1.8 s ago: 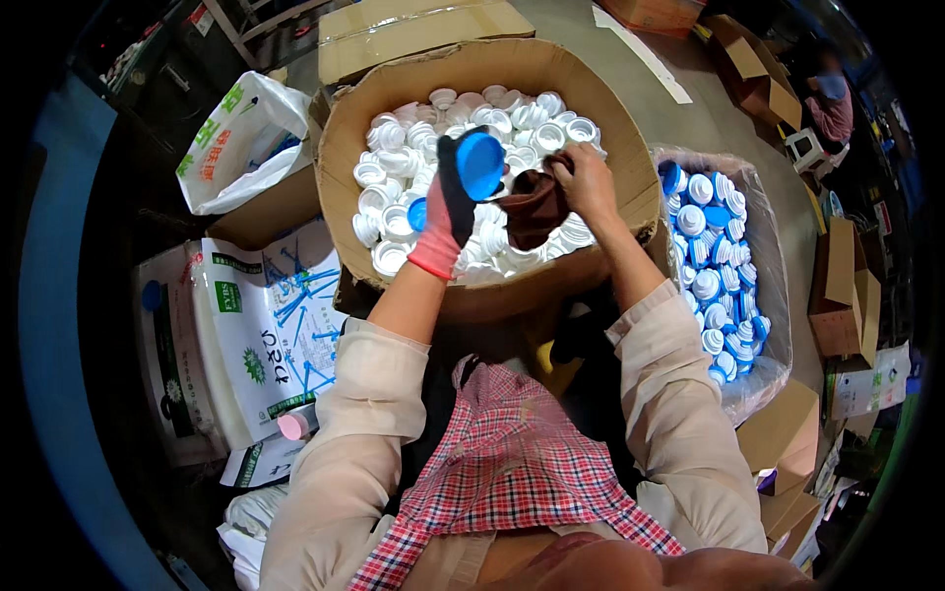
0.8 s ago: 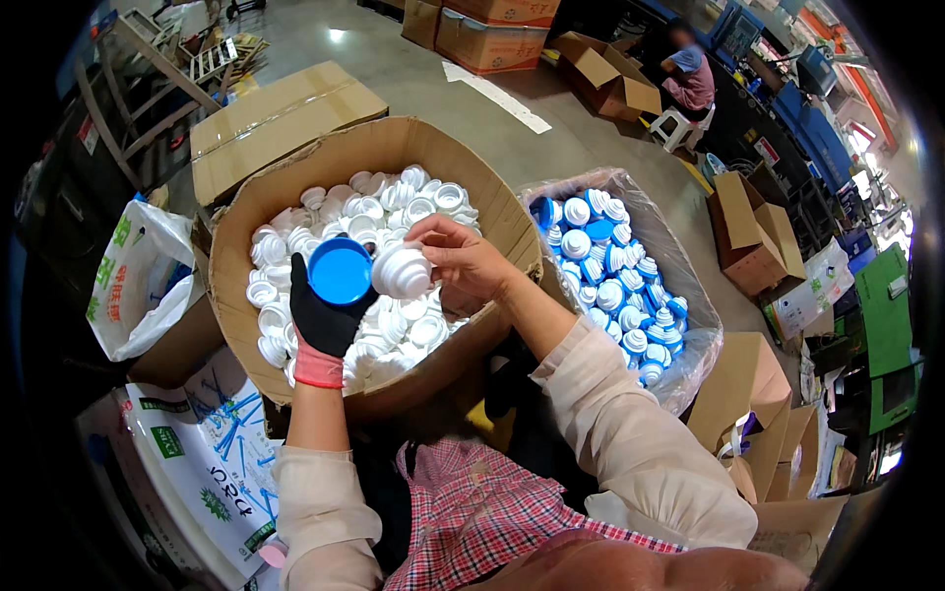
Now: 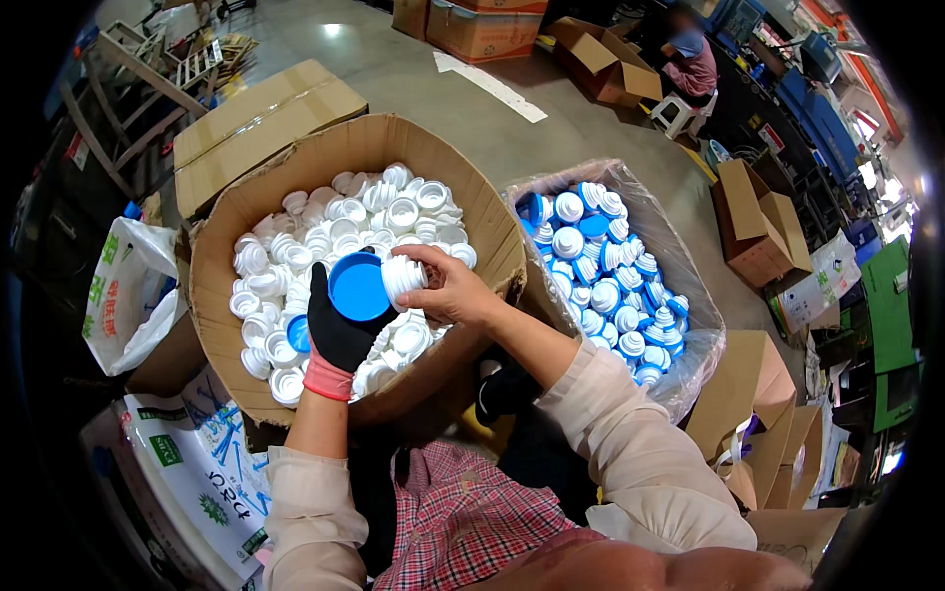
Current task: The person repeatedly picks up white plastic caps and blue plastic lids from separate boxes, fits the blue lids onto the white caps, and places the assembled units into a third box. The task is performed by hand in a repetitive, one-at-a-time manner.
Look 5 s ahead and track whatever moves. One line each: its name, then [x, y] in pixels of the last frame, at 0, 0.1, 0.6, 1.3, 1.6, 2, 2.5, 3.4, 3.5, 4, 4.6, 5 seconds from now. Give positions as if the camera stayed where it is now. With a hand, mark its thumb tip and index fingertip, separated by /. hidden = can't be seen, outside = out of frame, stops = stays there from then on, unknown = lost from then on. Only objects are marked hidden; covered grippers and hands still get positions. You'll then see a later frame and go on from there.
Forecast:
blue plastic lid: [360, 287] [359, 288] [357, 289] [351, 286] [355, 286] [341, 287] [340, 288] [362, 297] [351, 292] [354, 304] [356, 299] [359, 289]
white plastic cap: [403, 281] [403, 281] [400, 283] [416, 261] [427, 255] [427, 248] [419, 292] [406, 348] [405, 338] [370, 300] stops
left hand: [327, 274]/[368, 255] [331, 274]/[368, 257] [319, 271]/[363, 258] [300, 269]/[360, 248] [318, 276]/[354, 248] [292, 265]/[347, 239] [284, 268]/[349, 254] [318, 270]/[362, 244] [313, 268]/[355, 244] [379, 305]/[363, 262] [379, 309]/[358, 261] [369, 307]/[367, 254]
right hand: [402, 304]/[395, 255] [400, 304]/[393, 256] [395, 306]/[390, 258] [414, 282]/[408, 236] [423, 284]/[417, 225] [437, 273]/[429, 216] [444, 321]/[410, 274] [437, 369]/[391, 335] [434, 360]/[391, 319] [384, 333]/[372, 275] [384, 332]/[373, 278] [384, 321]/[382, 253]

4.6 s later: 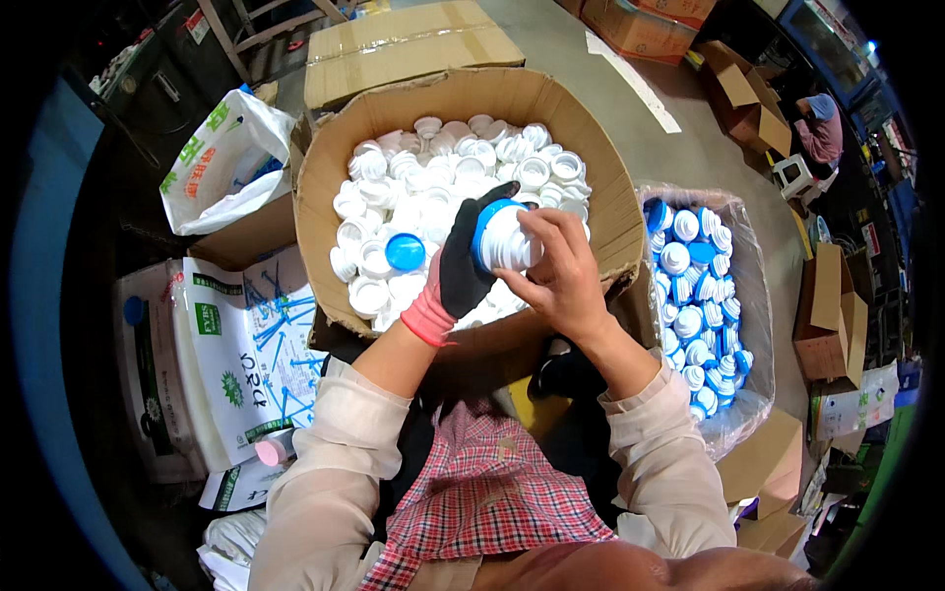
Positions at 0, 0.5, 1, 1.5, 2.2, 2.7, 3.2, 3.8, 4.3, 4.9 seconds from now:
blue plastic lid: [493, 233] [501, 225] [506, 226] [497, 232] [500, 228] [514, 222] [662, 257] [689, 349] hidden hidden
white plastic cap: [509, 241] [508, 240] [515, 233] [514, 235] [512, 237] [515, 236] [658, 268] [689, 348] hidden hidden
blue plastic lid: [405, 253] [405, 253] [405, 253] [405, 253] [405, 253] [405, 253] [405, 253] [405, 253] [405, 253] [392, 188]
left hand: [512, 251]/[509, 199] [509, 245]/[518, 195] [502, 235]/[508, 202] [489, 230]/[504, 206] [513, 266]/[502, 205] [500, 241]/[499, 220] [499, 229]/[508, 213] [496, 231]/[500, 227] [386, 175]/[399, 164] [321, 180]/[357, 174]
right hand: [509, 275]/[524, 219] [518, 263]/[530, 200] [519, 269]/[534, 210] [525, 270]/[533, 214] [522, 272]/[529, 215] [525, 260]/[536, 216] [654, 289]/[672, 256] [688, 341]/[707, 352] [544, 251]/[543, 230] [395, 211]/[401, 153]

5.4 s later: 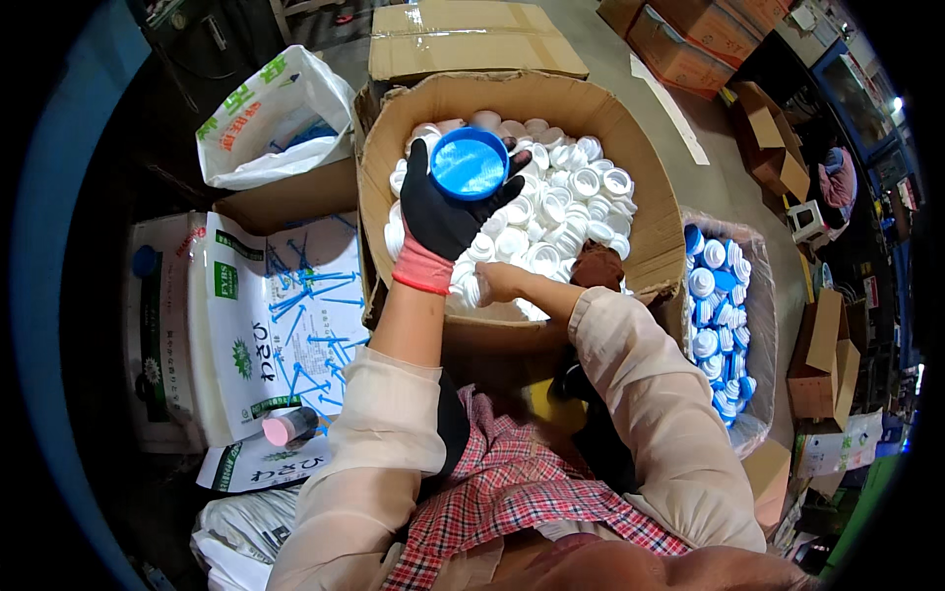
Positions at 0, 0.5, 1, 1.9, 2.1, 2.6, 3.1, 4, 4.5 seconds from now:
blue plastic lid: [470, 164] [516, 186] [573, 209] [594, 222] [593, 222] [608, 229] [744, 332] [662, 416] hidden
white plastic cap: [474, 290] [572, 215] [627, 225] [596, 237] [594, 238] [598, 244] [743, 334] [667, 414] hidden
left hand: [412, 138]/[479, 123] [455, 151]/[521, 144] [508, 166]/[566, 166] [591, 237]/[596, 197] [592, 242]/[591, 194] [597, 249]/[600, 208] [578, 233]/[588, 207] [573, 240]/[584, 230] [576, 242]/[576, 234]
right hand: [480, 309]/[477, 276] [582, 243]/[578, 194] [658, 227]/[647, 196] [590, 271]/[617, 223] [588, 272]/[613, 224] [603, 268]/[606, 219] [737, 342]/[748, 328] [662, 412]/[679, 404] [708, 379]/[713, 369]

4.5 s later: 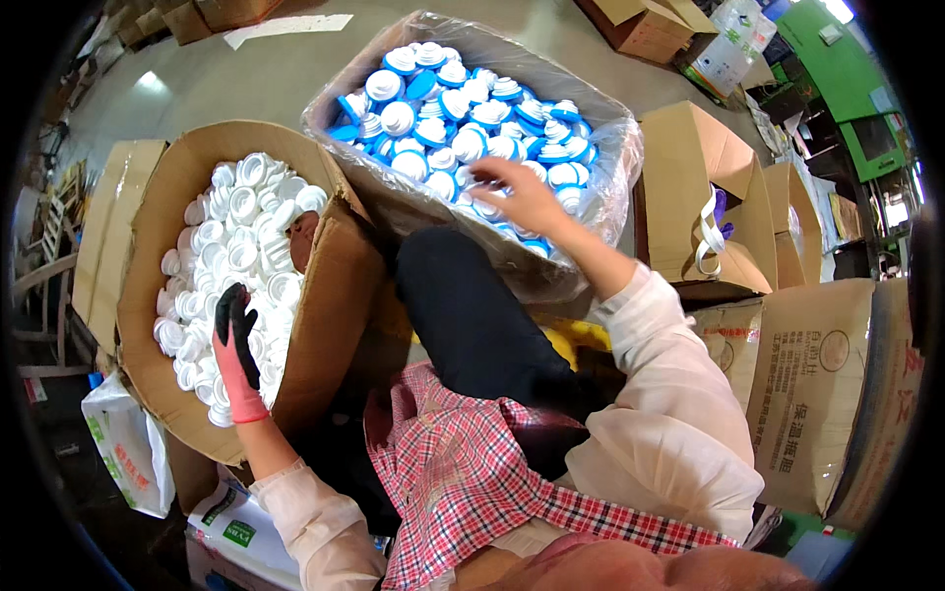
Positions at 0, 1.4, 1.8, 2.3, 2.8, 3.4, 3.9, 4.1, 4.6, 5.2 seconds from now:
brown cloth: [303, 239] [303, 239] [303, 239] [303, 239] [303, 239] [329, 244] [210, 330] [215, 333] [288, 323] [288, 323]
blue plastic lid: [206, 582] [206, 582] [206, 582] [167, 462] [172, 374] [167, 359] [183, 378] [187, 371] [169, 375] [152, 385]
white plastic cap: hidden hidden hidden hidden hidden hidden hidden hidden [267, 263] [244, 246]
left hand: [235, 304]/[240, 286] [215, 538]/[212, 546] [236, 579]/[234, 582] [187, 471]/[176, 449] [181, 342]/[187, 309] [162, 337]/[185, 294] [190, 339]/[198, 313] [181, 340]/[201, 310] [156, 371]/[175, 326] [144, 381]/[155, 327]
right hand: [471, 204]/[471, 185] [314, 370]/[289, 372] [318, 372]/[294, 371] [245, 380]/[229, 361] [233, 320]/[221, 312] [321, 235]/[310, 233] [236, 359]/[226, 363] [224, 343]/[210, 349] [276, 281]/[272, 271] [252, 232]/[242, 233]

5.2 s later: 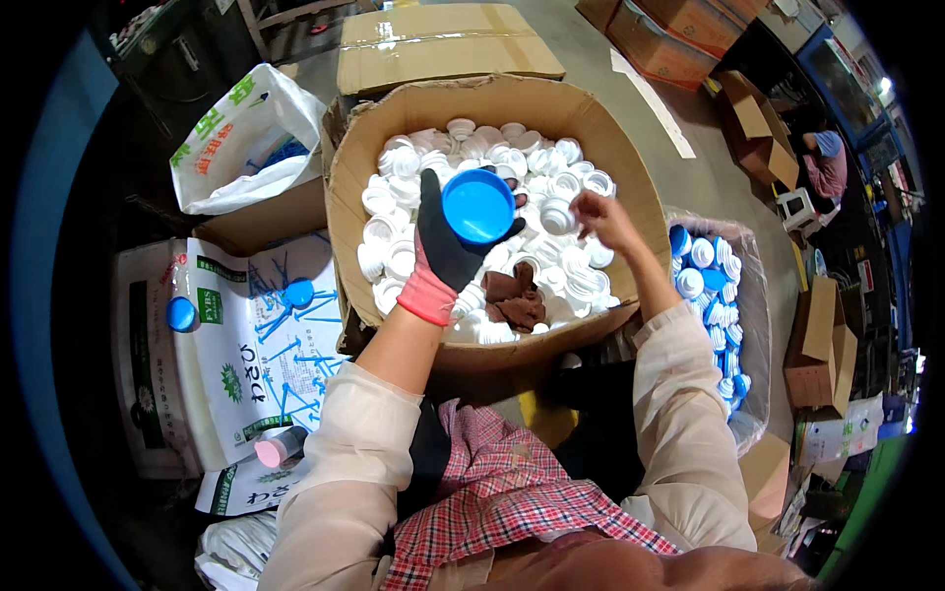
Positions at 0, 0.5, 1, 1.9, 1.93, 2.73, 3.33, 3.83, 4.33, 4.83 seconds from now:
blue plastic lid: [477, 207] [536, 242] [566, 242] [564, 247] [563, 246] [607, 262] [698, 424] [691, 422] hidden hidden
white plastic cap: [558, 217] [595, 252] [618, 254] [569, 255] [568, 255] [592, 266] [701, 421] [690, 421] hidden hidden
left hand: [424, 172]/[491, 169] [467, 187]/[548, 204] [538, 222]/[564, 208] [565, 268]/[563, 216] [566, 267]/[565, 216] [539, 251]/[547, 227] [561, 261]/[561, 255] [552, 265]/[553, 258] [408, 234]/[399, 207] [306, 298]/[283, 279]
right hand: [577, 221]/[572, 212] [596, 286]/[596, 221] [610, 296]/[626, 225] [559, 296]/[587, 236] [562, 294]/[594, 229] [594, 293]/[613, 239] [693, 417]/[709, 424] [700, 409]/[709, 411] [509, 361]/[497, 325] [473, 360]/[470, 332]

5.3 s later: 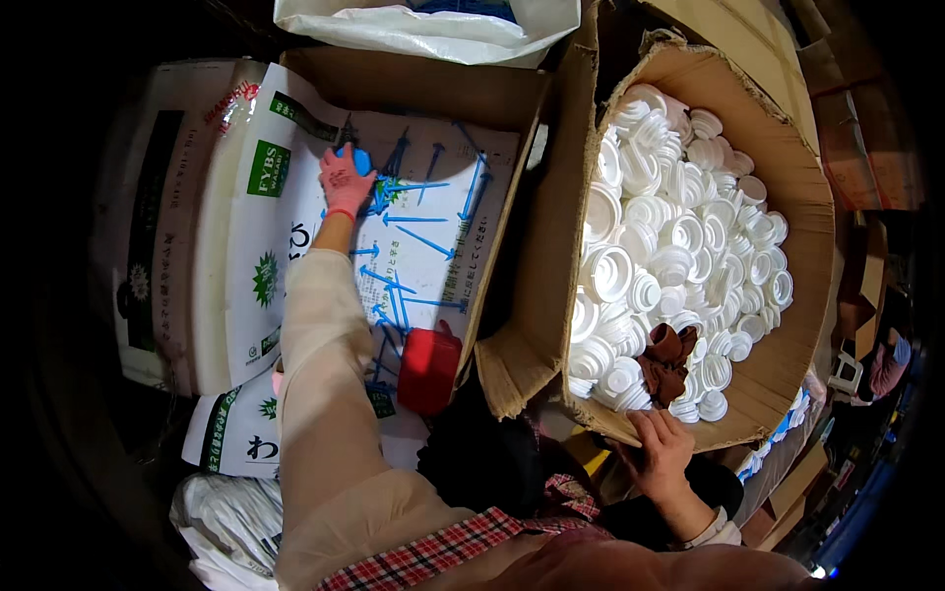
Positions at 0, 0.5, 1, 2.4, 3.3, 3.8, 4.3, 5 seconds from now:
brown cloth: [666, 362] [666, 362] [655, 358] [684, 372] [766, 454] [752, 452] [654, 384] [654, 384]
blue plastic lid: [359, 163] [446, 190] [738, 334] [681, 331] [645, 344] [645, 344] hidden hidden
blue plastic lid: [350, 158] [476, 190] [711, 392] [660, 345] [759, 354] [736, 347] [740, 298] [771, 334]
white plastic cap: hidden hidden hidden hidden hidden hidden [726, 326] [786, 395]
left hand: [374, 178]/[353, 146] [469, 229]/[446, 137] [762, 259]/[764, 290] [675, 333]/[674, 279] [791, 407]/[807, 344] [769, 366]/[761, 368] [784, 277]/[787, 294] [812, 311]/[830, 348]
right hand: [623, 448]/[634, 413] [627, 430]/[637, 400] [675, 352]/[679, 343] [693, 362]/[693, 326] [786, 448]/[811, 427] [768, 439]/[791, 436] [716, 331]/[728, 310] [799, 396]/[799, 375]

